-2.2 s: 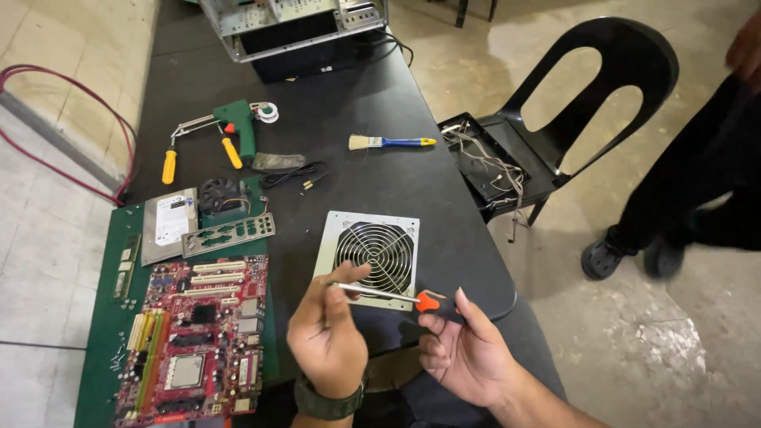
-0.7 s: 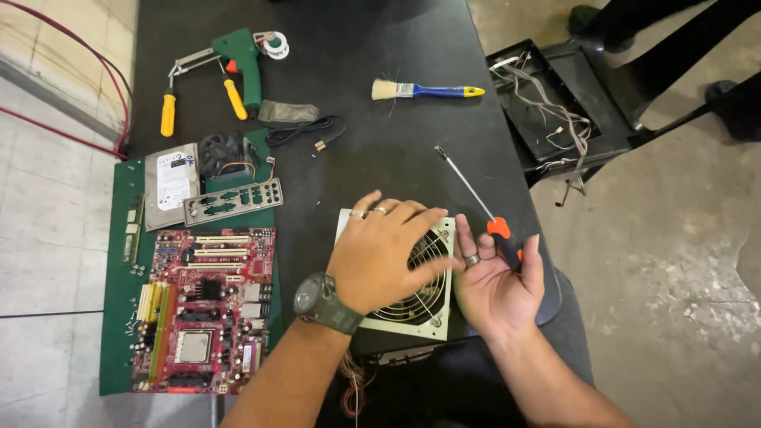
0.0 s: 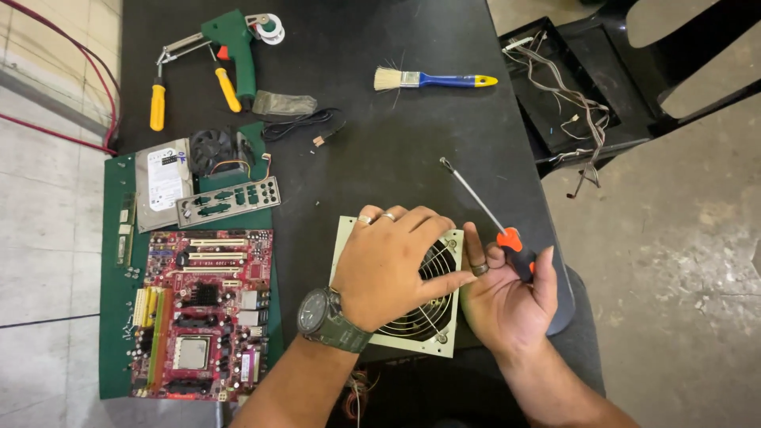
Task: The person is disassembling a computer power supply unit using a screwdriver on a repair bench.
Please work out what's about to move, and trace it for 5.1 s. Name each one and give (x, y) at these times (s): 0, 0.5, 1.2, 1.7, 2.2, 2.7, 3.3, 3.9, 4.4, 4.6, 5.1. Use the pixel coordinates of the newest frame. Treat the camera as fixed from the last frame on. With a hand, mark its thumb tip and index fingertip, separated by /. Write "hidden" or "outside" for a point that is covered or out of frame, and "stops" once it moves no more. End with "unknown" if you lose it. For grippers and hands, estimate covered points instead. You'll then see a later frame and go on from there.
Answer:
orange and black screwdriver: (505, 235) (501, 238) (614, 228) (579, 208) (560, 194) (585, 195) (602, 187) (621, 214) (619, 209) (620, 204) (609, 222)
small screw: (442, 160) (444, 166) (455, 218) (436, 240) (433, 238) (430, 236) (421, 217) (429, 230) (432, 244) (438, 244) (436, 249)
left hand: (475, 276)/(448, 230) (324, 239)/(325, 206) (431, 260)/(402, 204) (461, 271)/(451, 222) (434, 242)/(442, 235) (433, 236)/(442, 225) (406, 234)/(417, 215) (425, 237)/(423, 229) (429, 246)/(426, 248) (434, 247)/(434, 248) (434, 249)/(441, 240)
right hand: (550, 249)/(511, 235) (545, 254)/(505, 249) (719, 219)/(659, 217) (599, 162)/(600, 185) (570, 137)/(560, 178) (618, 142)/(615, 166) (696, 147)/(645, 163) (734, 181)/(661, 199) (738, 152)/(669, 180) (734, 146)/(675, 169) (693, 213)/(665, 179)

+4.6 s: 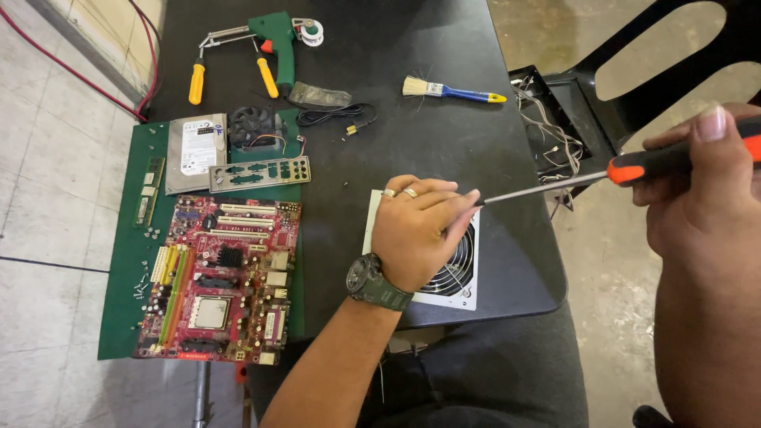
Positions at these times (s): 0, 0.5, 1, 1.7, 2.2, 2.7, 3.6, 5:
orange and black screwdriver: (628, 169) (625, 175) (633, 179) (624, 165) (580, 162) (563, 160) (520, 157) (519, 151)
left hand: (475, 205)/(476, 205) (475, 207)/(482, 198) (479, 209)/(477, 206) (445, 204)/(470, 186) (447, 215)/(472, 202) (446, 213)/(473, 205) (457, 208)/(474, 204) (459, 206)/(474, 202)
right hand: (712, 117)/(667, 144) (689, 158)/(664, 144) (682, 149)/(646, 157) (646, 129)/(637, 146) (569, 137)/(581, 166) (545, 135)/(559, 160) (546, 168)/(535, 110) (521, 140)/(571, 87)

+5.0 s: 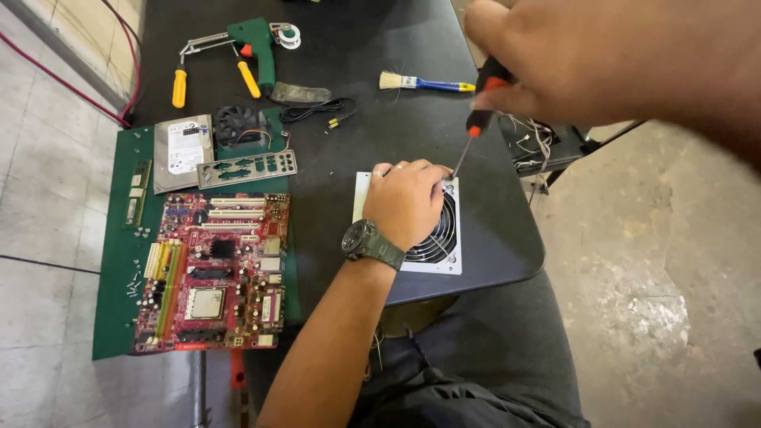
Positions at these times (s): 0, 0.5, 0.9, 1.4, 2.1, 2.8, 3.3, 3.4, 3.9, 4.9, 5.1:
orange and black screwdriver: (480, 117) (482, 123) (488, 120) (490, 121) (482, 121) (489, 125) (485, 122) (489, 118) (478, 128) (493, 127) (490, 133)
right hand: (481, 106)/(519, 55) (470, 107)/(542, 80) (486, 95)/(539, 76) (494, 98)/(528, 62) (492, 104)/(522, 77) (496, 104)/(519, 61) (471, 89)/(550, 79) (478, 89)/(534, 65) (491, 114)/(506, 75) (479, 95)/(529, 79) (495, 112)/(543, 92)

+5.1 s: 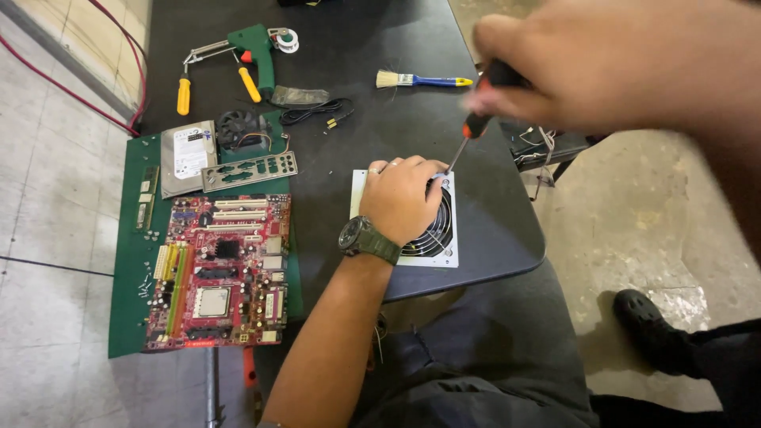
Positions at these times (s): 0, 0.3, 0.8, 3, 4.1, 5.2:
orange and black screwdriver: (476, 122) (483, 118) (486, 122) (533, 130) (530, 180) (521, 185)
left hand: (437, 178)/(445, 173) (438, 180)/(447, 171) (440, 180)/(445, 171) (114, 294)/(127, 282) (331, 173)/(319, 170) (325, 177)/(321, 178)
right hand: (478, 101)/(526, 79) (482, 110)/(510, 65) (458, 89)/(532, 79) (565, 194)/(572, 191) (587, 174)/(558, 185) (580, 176)/(556, 179)

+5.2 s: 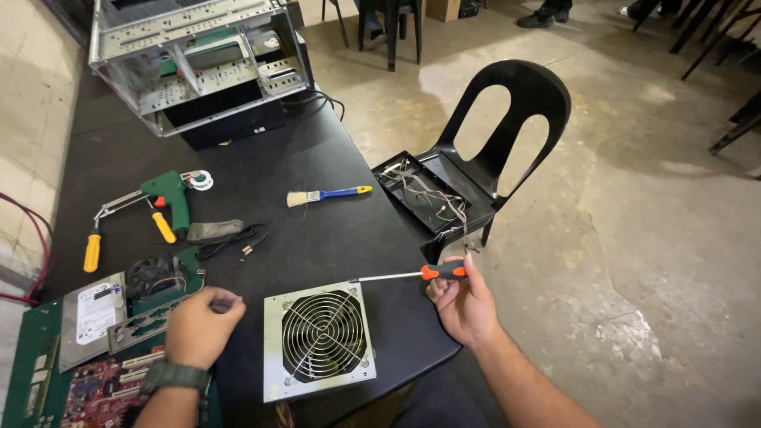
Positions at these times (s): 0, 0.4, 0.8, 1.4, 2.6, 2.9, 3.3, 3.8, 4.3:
orange and black screwdriver: (422, 273) (421, 272) (421, 274) (423, 281) (406, 330) (412, 329) (401, 332) (438, 266) (346, 261)
small screw: hidden hidden hidden hidden (300, 354) (297, 360) (321, 323) (343, 254) (266, 301)
left hand: (240, 305)/(238, 306) (239, 326)/(243, 335) (245, 342)/(252, 353) (264, 344)/(269, 332) (288, 361)/(300, 344) (291, 368)/(297, 351) (291, 352)/(305, 329) (270, 353)/(276, 349) (264, 311)/(277, 295)
right hand: (467, 256)/(448, 263) (465, 256)/(446, 263) (466, 258)/(448, 267) (474, 269)/(449, 271) (473, 326)/(450, 306) (462, 302)/(445, 342) (437, 324)/(410, 332) (492, 260)/(470, 265) (369, 226)/(371, 242)

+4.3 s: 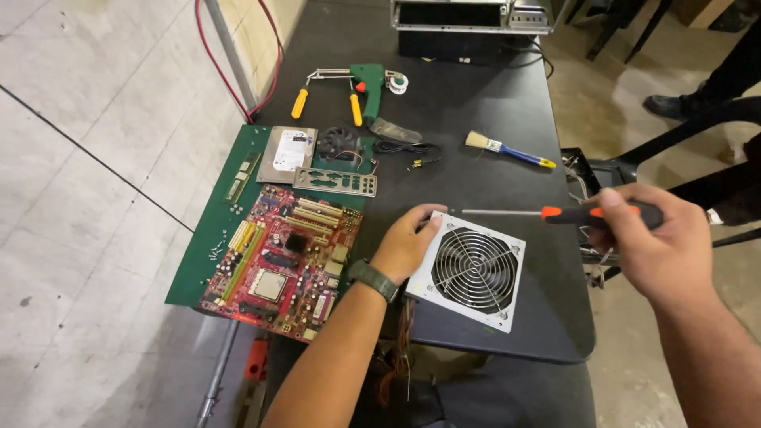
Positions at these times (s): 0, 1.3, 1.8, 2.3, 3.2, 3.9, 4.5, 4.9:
orange and black screwdriver: (552, 214) (486, 171) (460, 165) (464, 169) (451, 172) (448, 168) (448, 169) (461, 169)
right hand: (608, 193)/(592, 210) (487, 135)/(511, 145) (446, 125)/(472, 129) (453, 127)/(517, 131) (423, 139)/(491, 144) (448, 159)/(465, 116) (427, 143)/(466, 113) (440, 129)/(497, 130)

